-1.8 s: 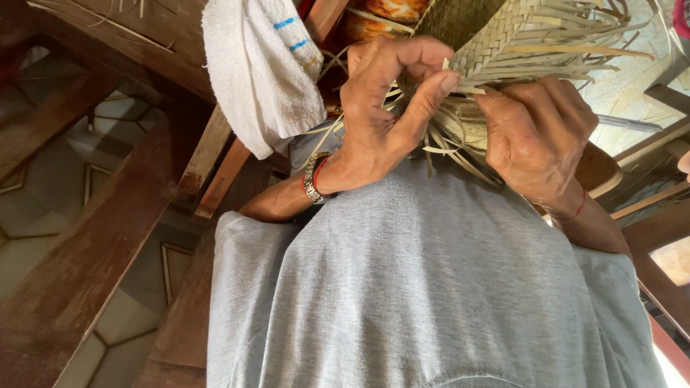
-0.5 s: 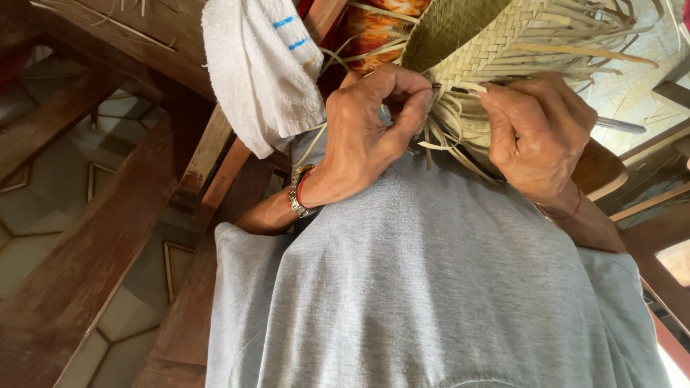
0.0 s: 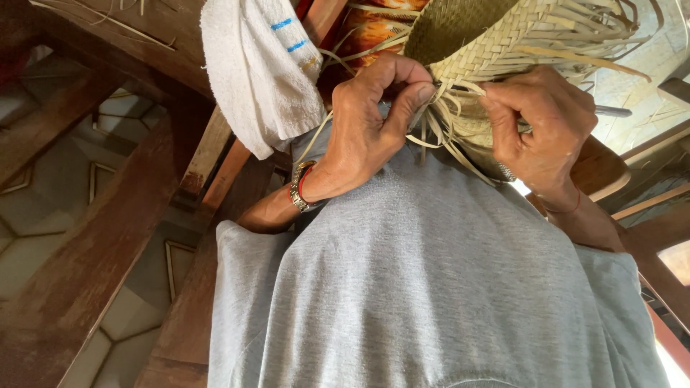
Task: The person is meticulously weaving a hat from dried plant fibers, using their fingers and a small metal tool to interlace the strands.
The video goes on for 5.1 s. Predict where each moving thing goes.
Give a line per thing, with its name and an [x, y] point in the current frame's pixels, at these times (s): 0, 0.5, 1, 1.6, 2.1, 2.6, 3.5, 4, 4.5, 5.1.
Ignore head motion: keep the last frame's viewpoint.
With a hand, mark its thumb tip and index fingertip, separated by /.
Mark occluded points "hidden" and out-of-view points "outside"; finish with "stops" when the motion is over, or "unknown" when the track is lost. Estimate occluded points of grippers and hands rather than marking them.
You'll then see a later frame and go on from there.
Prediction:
small metal weaving tool: [604, 111] [606, 103] [606, 106] [604, 111] [598, 112] [591, 116] [599, 111] stops
left hand: [426, 85]/[425, 89] [429, 82]/[429, 83] [429, 85]/[430, 89] [434, 93]/[437, 81] [431, 92]/[425, 91] [428, 87]/[423, 87] [431, 95]/[422, 86] [438, 119]/[433, 63] [432, 94]/[421, 87] [413, 84]/[415, 82]

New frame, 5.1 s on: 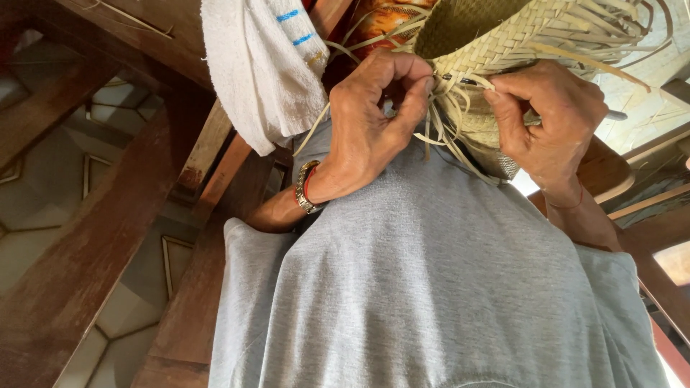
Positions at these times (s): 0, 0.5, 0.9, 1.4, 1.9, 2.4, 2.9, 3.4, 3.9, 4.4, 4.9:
woven straw hat: [501, 48] [504, 51] [507, 54] [505, 53] [511, 53] stops
small metal weaving tool: [613, 114] [619, 112] [625, 107] [624, 101] [622, 99] [621, 98] [620, 97] [621, 99] [613, 109] [613, 117] [614, 110]
left hand: [424, 82]/[426, 79] [429, 83]/[432, 89] [444, 82]/[440, 89] [442, 95]/[443, 91] [449, 93]/[455, 73] [455, 94]/[464, 73] [427, 107]/[447, 53] [439, 89]/[447, 46] [446, 88]/[448, 45] [442, 95]/[450, 51] [444, 85]/[446, 63]
right hand: [493, 75]/[496, 87] [493, 78]/[498, 89] [499, 76]/[500, 92] [504, 76]/[500, 91] [497, 79]/[503, 90] [500, 76]/[498, 87] [496, 74]/[493, 86] [501, 74]/[493, 89] [512, 81]/[494, 94] [518, 84]/[490, 88] [510, 79]/[493, 90]

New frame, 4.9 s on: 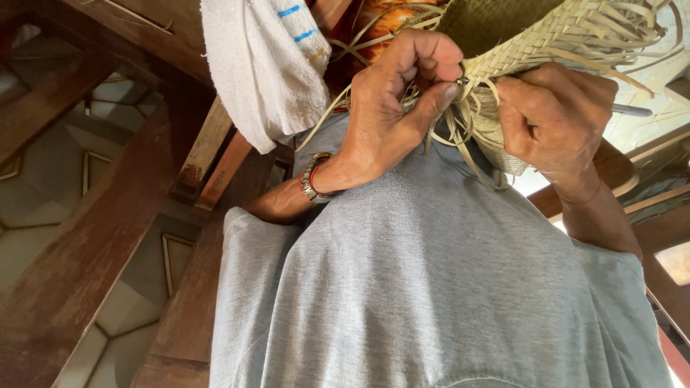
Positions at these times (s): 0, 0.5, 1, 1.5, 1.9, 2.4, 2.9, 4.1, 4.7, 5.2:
woven straw hat: [522, 50] [519, 51] [523, 52] [518, 52] [520, 55] [521, 55] [522, 55] [521, 56] [525, 63] [525, 75]
small metal weaving tool: [623, 110] [626, 117] [626, 119] [623, 110] [634, 98] hidden hidden [628, 111] [625, 122] [637, 145]
left hand: [450, 84]/[453, 61] [444, 81]/[449, 73] [463, 86]/[441, 77] [447, 88]/[446, 94] [451, 88]/[455, 99] [459, 95]/[450, 107] [461, 97]/[449, 107] [460, 88]/[455, 94] [471, 98]/[460, 67] [472, 117]/[442, 121]
right hand: [517, 77]/[499, 89] [525, 86]/[488, 85] [514, 83]/[493, 86] [515, 79]/[498, 85] [518, 72]/[504, 91] [507, 76]/[503, 86] [502, 79]/[502, 90] [515, 79]/[503, 95] [517, 96]/[498, 103] [524, 108]/[486, 121]

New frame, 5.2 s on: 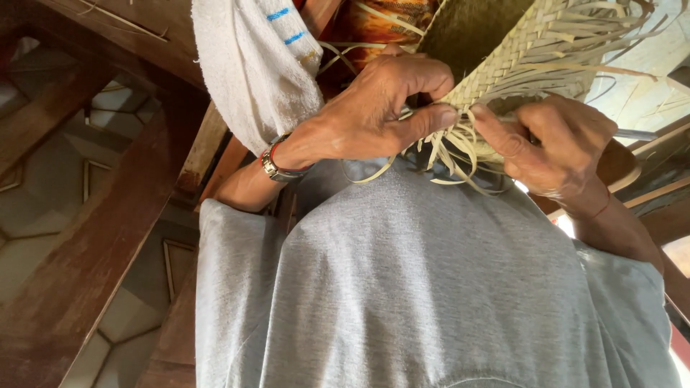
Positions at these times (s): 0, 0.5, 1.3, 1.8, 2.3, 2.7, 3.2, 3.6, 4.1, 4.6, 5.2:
woven straw hat: [511, 67] [510, 72] [521, 72] [529, 72] [533, 71] [535, 73] [534, 73] [535, 74] [533, 76] [526, 78] [536, 83]
small metal weaving tool: [627, 134] [579, 144] [548, 143] [535, 142] [547, 139] [562, 145] [535, 142] [554, 145] [549, 138] [542, 144] [569, 133]
left hand: [458, 111]/[429, 117] [466, 100]/[423, 106] [487, 108]/[448, 119] [500, 110]/[460, 119] [505, 107]/[460, 119] [503, 101]/[459, 117] [493, 123]/[460, 114] [496, 119]/[466, 120] [498, 97]/[461, 111] [480, 119]/[450, 112] [504, 113]/[470, 116]
right hand: [514, 101]/[476, 115] [567, 123]/[560, 113] [525, 134]/[519, 117] [510, 113]/[515, 110] [523, 134]/[519, 137] [523, 117]/[533, 119] [510, 115]/[515, 129] [527, 119]/[530, 133] [523, 117]/[516, 129] [517, 123]/[513, 140] [530, 114]/[535, 126]

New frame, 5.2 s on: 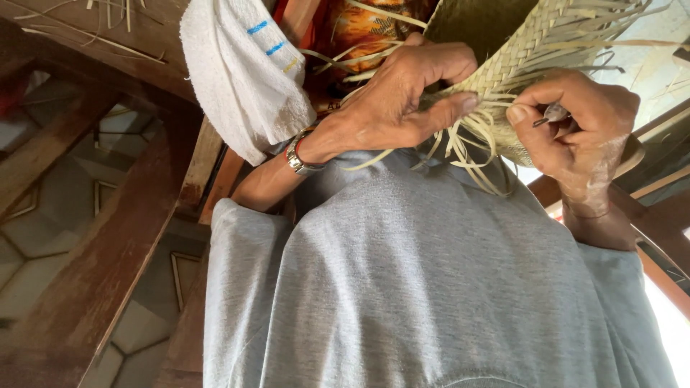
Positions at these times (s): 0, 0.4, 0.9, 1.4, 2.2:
woven straw hat: [511, 65] [504, 69] [497, 55] [518, 68] [468, 41]
small metal weaving tool: [554, 113] [558, 150] [581, 142] [595, 132] [632, 19]
left hand: [478, 95]/[446, 103] [477, 103]/[445, 120] [452, 44]/[417, 71] [500, 91]/[485, 99] [425, 39]/[422, 58]
right hand: [513, 97]/[519, 110] [541, 124]/[522, 134] [567, 88]/[555, 81] [528, 112]/[557, 63] outside

